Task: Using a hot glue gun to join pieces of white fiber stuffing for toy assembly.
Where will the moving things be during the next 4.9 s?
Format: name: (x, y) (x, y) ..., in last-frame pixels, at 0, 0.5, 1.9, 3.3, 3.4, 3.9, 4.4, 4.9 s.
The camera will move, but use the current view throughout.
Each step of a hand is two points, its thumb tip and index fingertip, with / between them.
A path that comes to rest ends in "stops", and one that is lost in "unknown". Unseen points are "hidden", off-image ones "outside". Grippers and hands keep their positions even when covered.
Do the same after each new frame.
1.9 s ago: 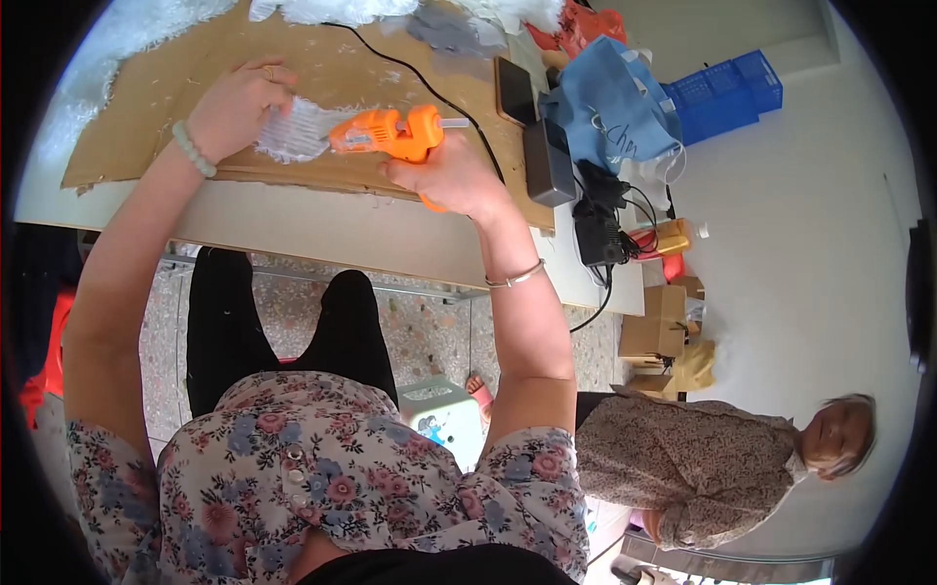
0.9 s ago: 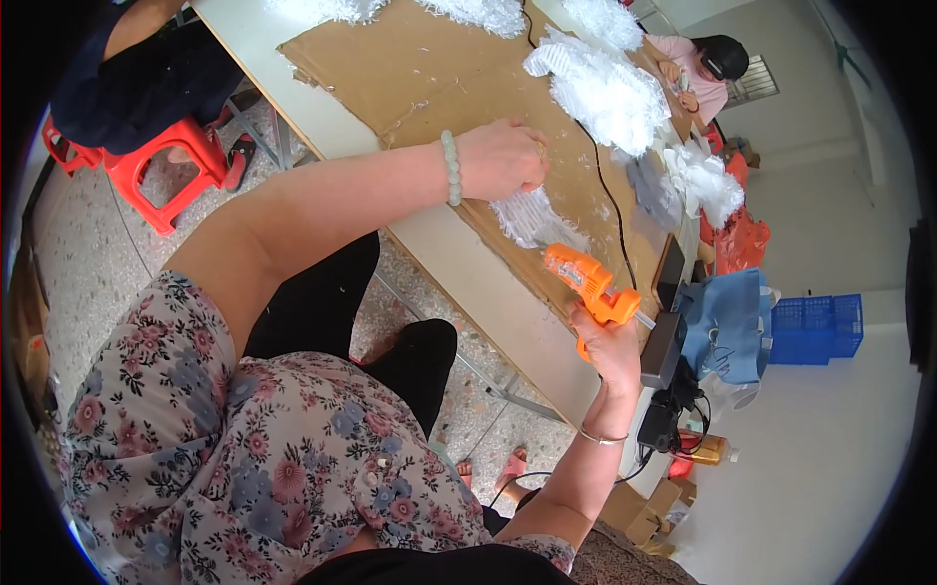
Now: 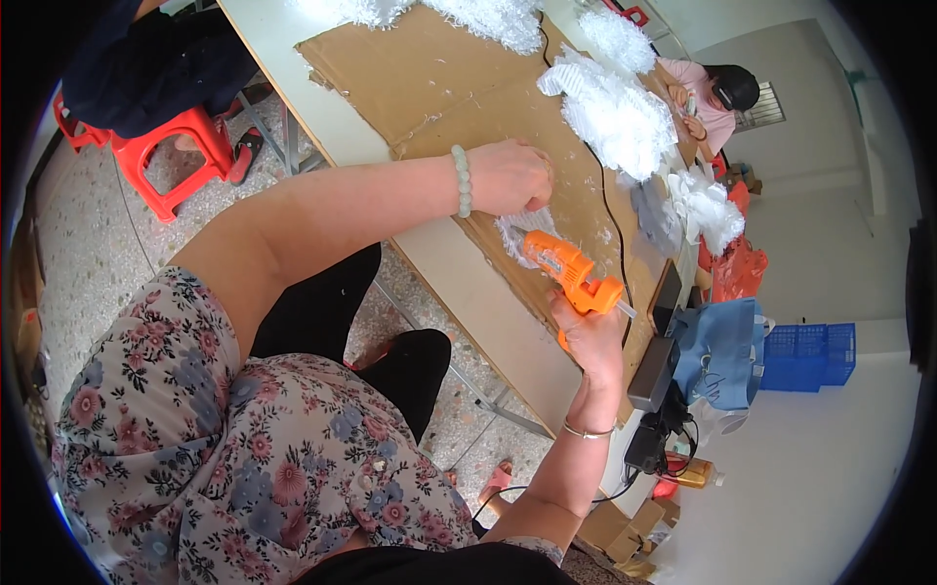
orange hot glue gun: (572, 271) (574, 271) (589, 308) (639, 263) (634, 258) (617, 250) (612, 248) (607, 246)
right hand: (553, 299)/(557, 291) (556, 299)/(562, 292) (569, 329)/(572, 327) (618, 259)/(616, 252) (612, 256)/(612, 249) (594, 251)/(591, 243) (590, 249)/(587, 239) (584, 246)/(578, 237)

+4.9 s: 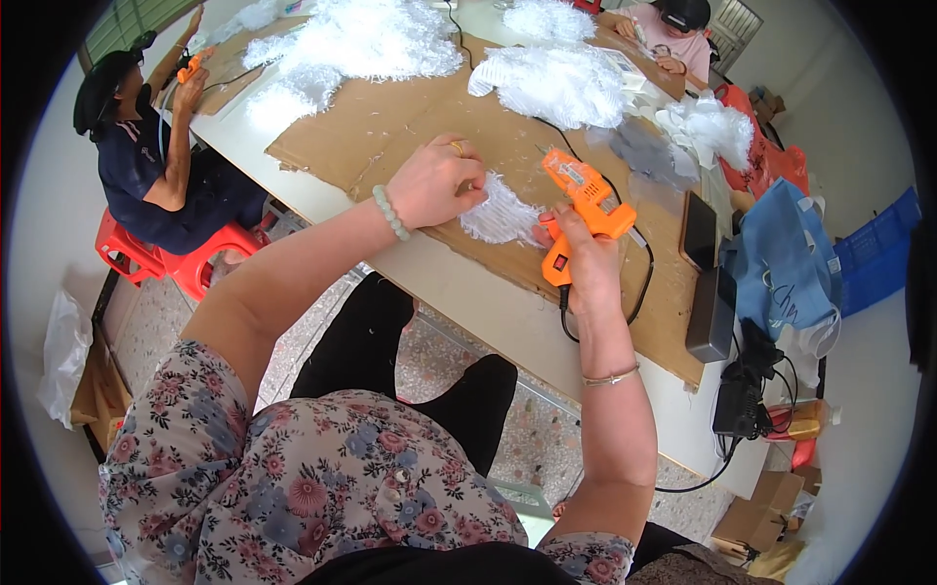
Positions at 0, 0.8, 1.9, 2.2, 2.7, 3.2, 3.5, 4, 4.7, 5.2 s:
orange hot glue gun: (589, 197) (584, 195) (579, 192) (578, 190) (577, 189) (574, 188) (572, 186) (577, 189) (605, 183) (645, 190)
white fringed fabric piece: (499, 214) (499, 214) (499, 214) (512, 213) (508, 203) (523, 211) (494, 193) (507, 196) (508, 203) (511, 209)
left hand: (476, 192)/(473, 185) (477, 206)/(477, 201) (478, 195)/(490, 183) (484, 223)/(488, 220) (477, 193)/(489, 189) (499, 210)/(504, 200) (476, 159)/(479, 149) (483, 189)/(482, 185) (482, 168)/(497, 166) (491, 163)/(498, 164)
right hand: (562, 208)/(556, 203) (559, 207)/(554, 202) (553, 203)/(551, 199) (551, 201)/(549, 198) (547, 200)/(546, 198) (546, 199)/(543, 195) (543, 197)/(542, 194) (551, 197)/(548, 195) (579, 192)/(576, 187) (623, 193)/(622, 186)

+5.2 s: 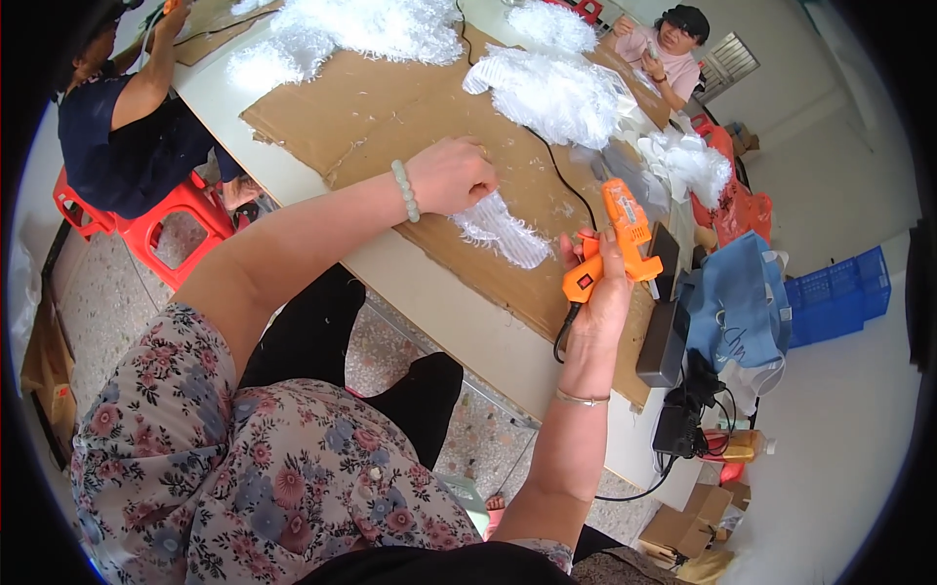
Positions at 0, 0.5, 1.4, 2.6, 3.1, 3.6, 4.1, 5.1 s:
orange hot glue gun: (628, 234) (675, 264) (598, 308) (605, 316) (598, 304) (597, 313) (591, 318) (570, 298)
white fringed fabric piece: (498, 228) (512, 246) (537, 251) (535, 250) (535, 251) (534, 250) (534, 251) (524, 246)
left hand: (485, 180)/(491, 182) (515, 221)/(503, 216) (513, 265)/(506, 251) (511, 260)/(499, 251) (513, 259)/(499, 251) (515, 256)/(499, 250) (510, 251)/(499, 249) (522, 225)/(520, 222)
right hand: (608, 233)/(607, 226) (651, 265)/(646, 259) (573, 317)/(587, 305) (583, 324)/(594, 316) (576, 316)/(585, 310) (574, 324)/(580, 326) (568, 332)/(574, 336) (547, 316)/(555, 318)

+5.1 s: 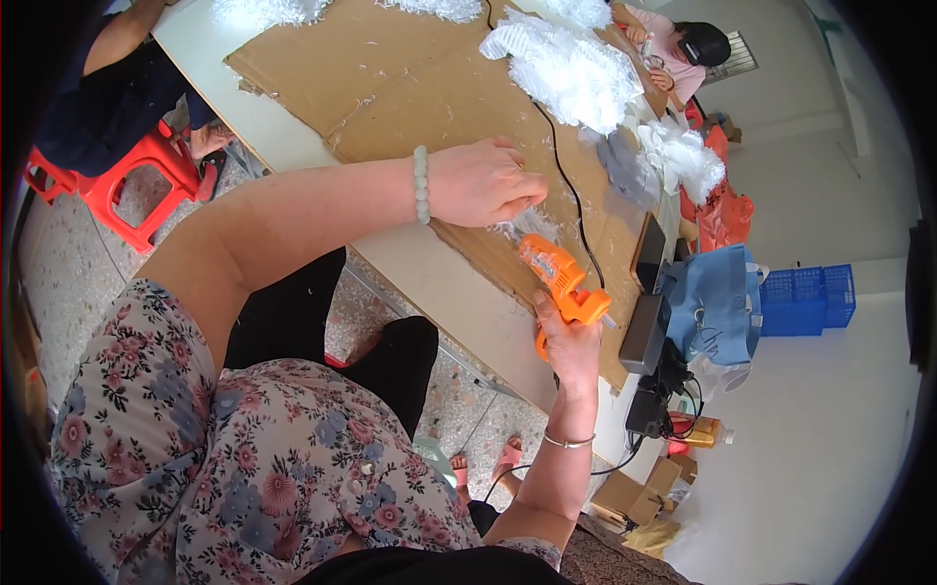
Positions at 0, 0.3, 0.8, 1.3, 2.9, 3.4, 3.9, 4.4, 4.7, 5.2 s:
orange hot glue gun: (564, 281) (591, 311) (589, 299) (575, 288) (581, 304) (591, 300) (571, 292) (568, 298) (571, 291) (562, 286)
left hand: (526, 203)/(523, 199) (525, 205)/(521, 202) (520, 207)/(517, 204) (521, 207)/(517, 204) (509, 235)/(511, 229) (513, 222)/(510, 220) (514, 216)/(504, 215) (517, 215)/(496, 214) (515, 215)/(496, 213) (519, 210)/(519, 212)
right hand: (540, 297)/(546, 299) (564, 322)/(570, 320) (567, 311)/(574, 309) (554, 306)/(560, 301) (556, 316)/(560, 317) (564, 312)/(572, 310) (548, 307)/(556, 306) (544, 317)/(550, 311) (547, 305)/(555, 305) (540, 306)/(548, 304)

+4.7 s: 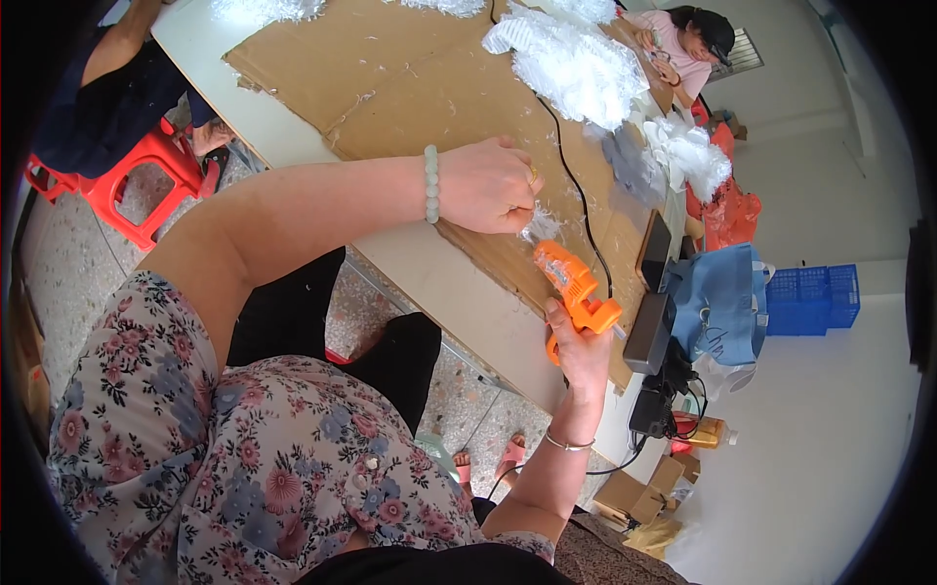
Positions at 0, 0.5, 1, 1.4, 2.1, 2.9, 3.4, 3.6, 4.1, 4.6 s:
orange hot glue gun: (575, 288) (566, 284) (583, 283) (597, 295) (588, 299) (589, 283) (574, 278) (590, 282) (654, 263) (624, 240)
white fringed fabric piece: (540, 225) (540, 225) (534, 227) (536, 227) (533, 228) (530, 224) (523, 223) (523, 224) (519, 220) (529, 216)
left hand: (519, 211)/(500, 210) (523, 206)/(523, 208) (524, 202)/(522, 207) (520, 203)/(516, 207) (520, 203)/(515, 207) (515, 200)/(500, 202) (517, 200)/(507, 204) (518, 199)/(507, 201) (525, 189)/(533, 182) (508, 215)/(526, 189)
right hand: (552, 303)/(559, 303) (544, 303)/(552, 301) (558, 297)/(565, 296) (571, 308)/(575, 307) (560, 311)/(566, 311) (561, 300)/(571, 295) (555, 301)/(564, 290) (559, 301)/(568, 290) (632, 266)/(631, 257) (604, 241)/(605, 231)

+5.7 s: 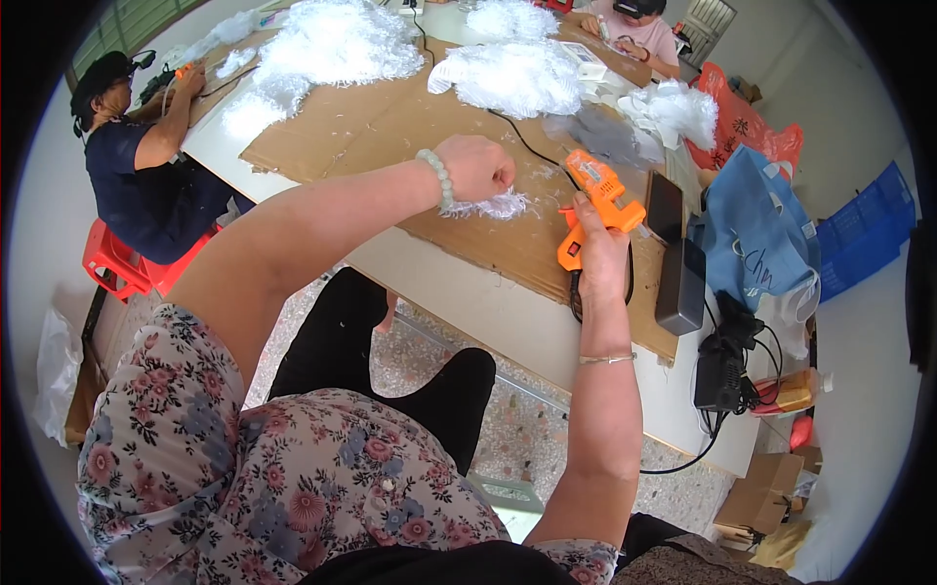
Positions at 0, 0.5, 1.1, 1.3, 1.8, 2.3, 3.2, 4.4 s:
orange hot glue gun: (603, 195) (604, 197) (605, 199) (604, 197) (602, 200) (603, 203) (618, 204) (631, 203)
white fringed fabric piece: (492, 205) (484, 205) (467, 193) (467, 193) (463, 196) (456, 198) (531, 201) (554, 232)
left hand: (504, 189)/(500, 184) (508, 201)/(499, 189) (458, 164)/(450, 150) (450, 173)/(443, 159) (452, 169)/(460, 162) (438, 167)/(447, 165) (498, 176)/(503, 171) (524, 220)/(530, 218)
right hand: (579, 198)/(581, 191) (580, 196)/(585, 189) (584, 197)/(588, 191) (583, 198)/(586, 191) (581, 199)/(585, 194) (585, 205)/(587, 200) (589, 204)/(594, 198) (595, 221)/(604, 210)

